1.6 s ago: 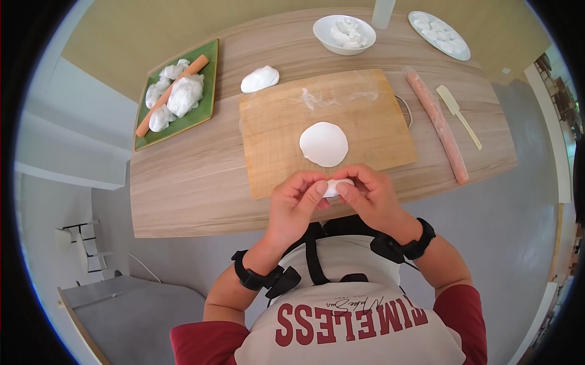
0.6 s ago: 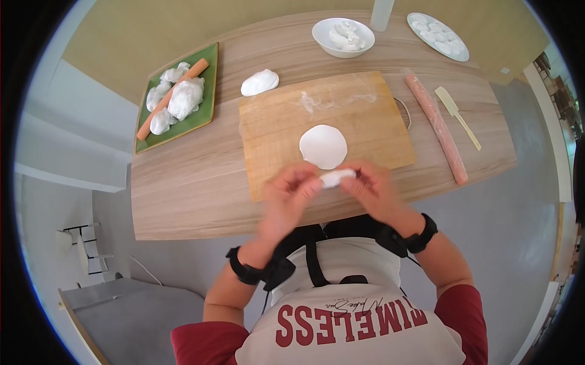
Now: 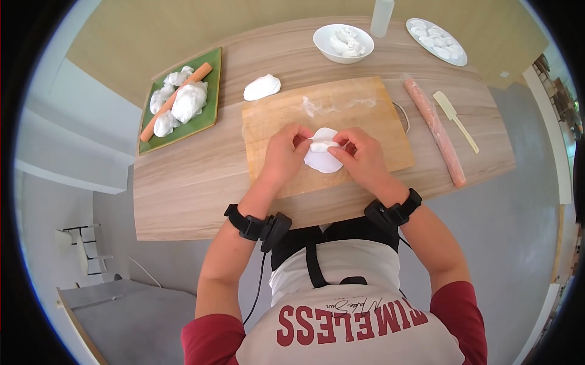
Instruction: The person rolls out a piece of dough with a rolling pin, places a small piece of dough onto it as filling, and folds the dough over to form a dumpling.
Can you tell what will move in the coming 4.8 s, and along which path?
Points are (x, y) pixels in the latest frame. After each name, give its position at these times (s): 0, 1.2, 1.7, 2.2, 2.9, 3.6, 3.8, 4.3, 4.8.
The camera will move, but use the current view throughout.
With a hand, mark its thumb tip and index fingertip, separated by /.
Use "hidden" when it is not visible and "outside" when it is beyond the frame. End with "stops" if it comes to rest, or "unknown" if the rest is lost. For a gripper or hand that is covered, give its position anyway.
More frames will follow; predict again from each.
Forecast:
small white dough filling: (323, 146) (331, 152) (338, 157) (338, 159) (335, 164) (337, 180) (339, 181) (331, 178) hidden
round white dough wrapper: (324, 152) (321, 149) (332, 155) (334, 160) (333, 166) (334, 177) (335, 179) (333, 178) (335, 185)
left hand: (306, 141)/(306, 136) (321, 145)/(320, 134) (326, 155)/(326, 140) (332, 156)/(329, 142) (322, 157)/(328, 143) (329, 184)/(331, 153) (335, 195)/(335, 166) (335, 193)/(326, 160) (335, 196)/(334, 173)
right hand: (331, 151)/(337, 144) (341, 160)/(346, 149) (346, 158)/(348, 121) (346, 156)/(345, 130) (346, 188)/(348, 160) (346, 191)/(356, 181) (347, 191)/(356, 183) (345, 191)/(348, 174) (347, 193)/(351, 183)

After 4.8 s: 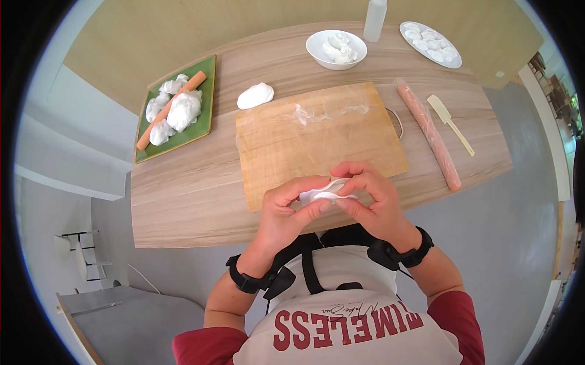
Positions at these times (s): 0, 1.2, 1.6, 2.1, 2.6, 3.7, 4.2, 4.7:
left hand: (327, 204)/(326, 182) (327, 205)/(327, 189) (329, 202)/(328, 189) (331, 208)/(330, 191) (328, 208)/(326, 194) (316, 193)/(316, 182) (330, 204)/(324, 181) (335, 215)/(325, 173)
right hand: (339, 202)/(342, 192) (338, 204)/(336, 194) (339, 202)/(339, 192) (340, 202)/(343, 190) (339, 203)/(342, 190) (351, 194)/(348, 192) (347, 193)/(348, 187) (342, 195)/(343, 186)

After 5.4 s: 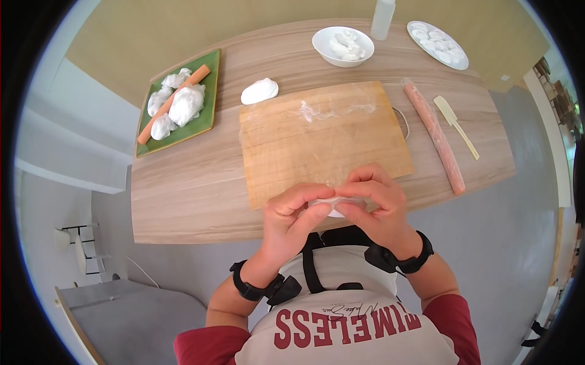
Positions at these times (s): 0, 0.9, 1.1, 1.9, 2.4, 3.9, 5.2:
round white dough wrapper: (335, 205) (335, 206) (334, 205) (336, 197) (337, 194) (342, 186) (338, 189)
left hand: (329, 209)/(330, 192) (325, 213)/(324, 182) (327, 211)/(327, 191) (315, 191)/(320, 182) (318, 187)/(324, 180) (319, 180)/(325, 174) (323, 179)/(327, 174)
right hand: (337, 209)/(341, 192) (342, 199)/(343, 189) (341, 203)/(341, 193) (345, 196)/(346, 179) (346, 188)/(342, 176) (340, 194)/(325, 155) (346, 176)/(322, 164)

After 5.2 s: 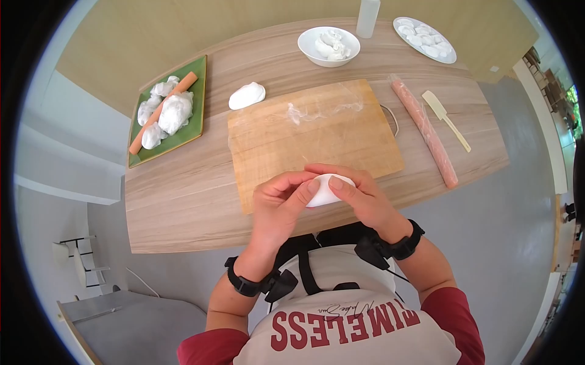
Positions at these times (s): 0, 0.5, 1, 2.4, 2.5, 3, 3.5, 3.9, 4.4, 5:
round white dough wrapper: (327, 190) (323, 181) (325, 183) (335, 192) (335, 191) (338, 187) (336, 189) (325, 170) (323, 162) (328, 161)
left hand: (311, 181)/(316, 176) (286, 175)/(311, 167) (316, 183)/(331, 178) (329, 182)/(333, 183) (329, 181)/(335, 180) (333, 178)/(341, 170) (323, 173)/(336, 174) (317, 155)/(331, 158) (317, 149)/(329, 151) (321, 148)/(330, 151)
right hand: (335, 176)/(311, 166) (338, 166)/(311, 165) (340, 164)/(310, 162) (336, 184)/(316, 181) (336, 183)/(315, 180) (340, 174)/(322, 160) (338, 176)/(318, 162) (329, 155)/(314, 144) (327, 148)/(314, 140) (329, 149)/(317, 141)

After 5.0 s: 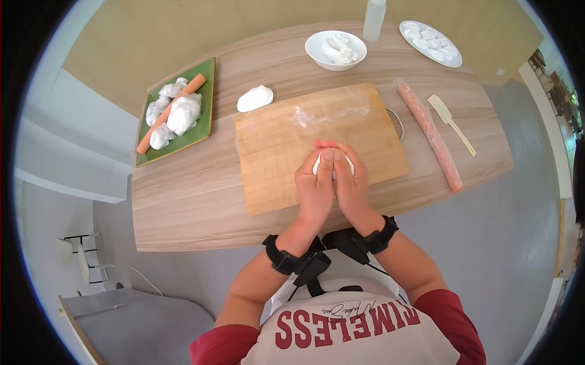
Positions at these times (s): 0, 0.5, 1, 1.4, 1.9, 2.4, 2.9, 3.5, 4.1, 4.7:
round white dough wrapper: (334, 164) (341, 171) (340, 171) (338, 171) (337, 181) (337, 195) (337, 173) (337, 169) (334, 166) (336, 176)
left hand: (327, 151)/(336, 154) (310, 169)/(338, 155) (333, 201)/(332, 148) (337, 193)/(327, 150) (336, 197)/(338, 165) (329, 188)/(332, 176) (329, 170)/(332, 160) (343, 190)/(320, 145) (343, 187)/(311, 145) (325, 178)/(325, 167)
right hand: (335, 152)/(323, 144) (390, 150)/(346, 120) (392, 158)/(334, 131) (386, 160)/(330, 137) (345, 171)/(322, 146) (338, 185)/(314, 164) (339, 171)/(323, 147) (372, 147)/(340, 130) (349, 170)/(341, 155) (352, 168)/(345, 145)

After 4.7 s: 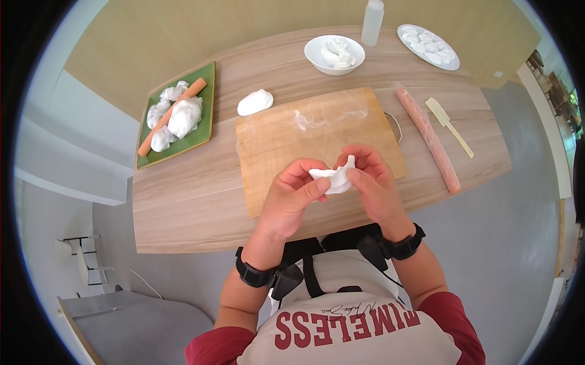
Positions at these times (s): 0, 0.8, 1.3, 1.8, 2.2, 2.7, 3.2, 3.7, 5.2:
round white dough wrapper: (335, 178) (339, 191) (336, 190) (335, 185) (337, 185) (334, 181) (333, 183) (331, 184) (324, 178)
left hand: (323, 180)/(324, 168) (336, 195)/(334, 186) (340, 199)/(335, 185) (338, 191)/(333, 179) (337, 189)/(334, 180) (334, 194)/(331, 177) (335, 194)/(328, 177) (336, 197)/(332, 169) (305, 161)/(332, 160)
right hand: (350, 170)/(344, 148) (346, 197)/(349, 188) (345, 192)/(346, 181) (345, 187)/(347, 176) (343, 188)/(345, 175) (348, 183)/(345, 166) (347, 189)/(346, 172) (344, 190)/(345, 181) (334, 175)/(345, 172)

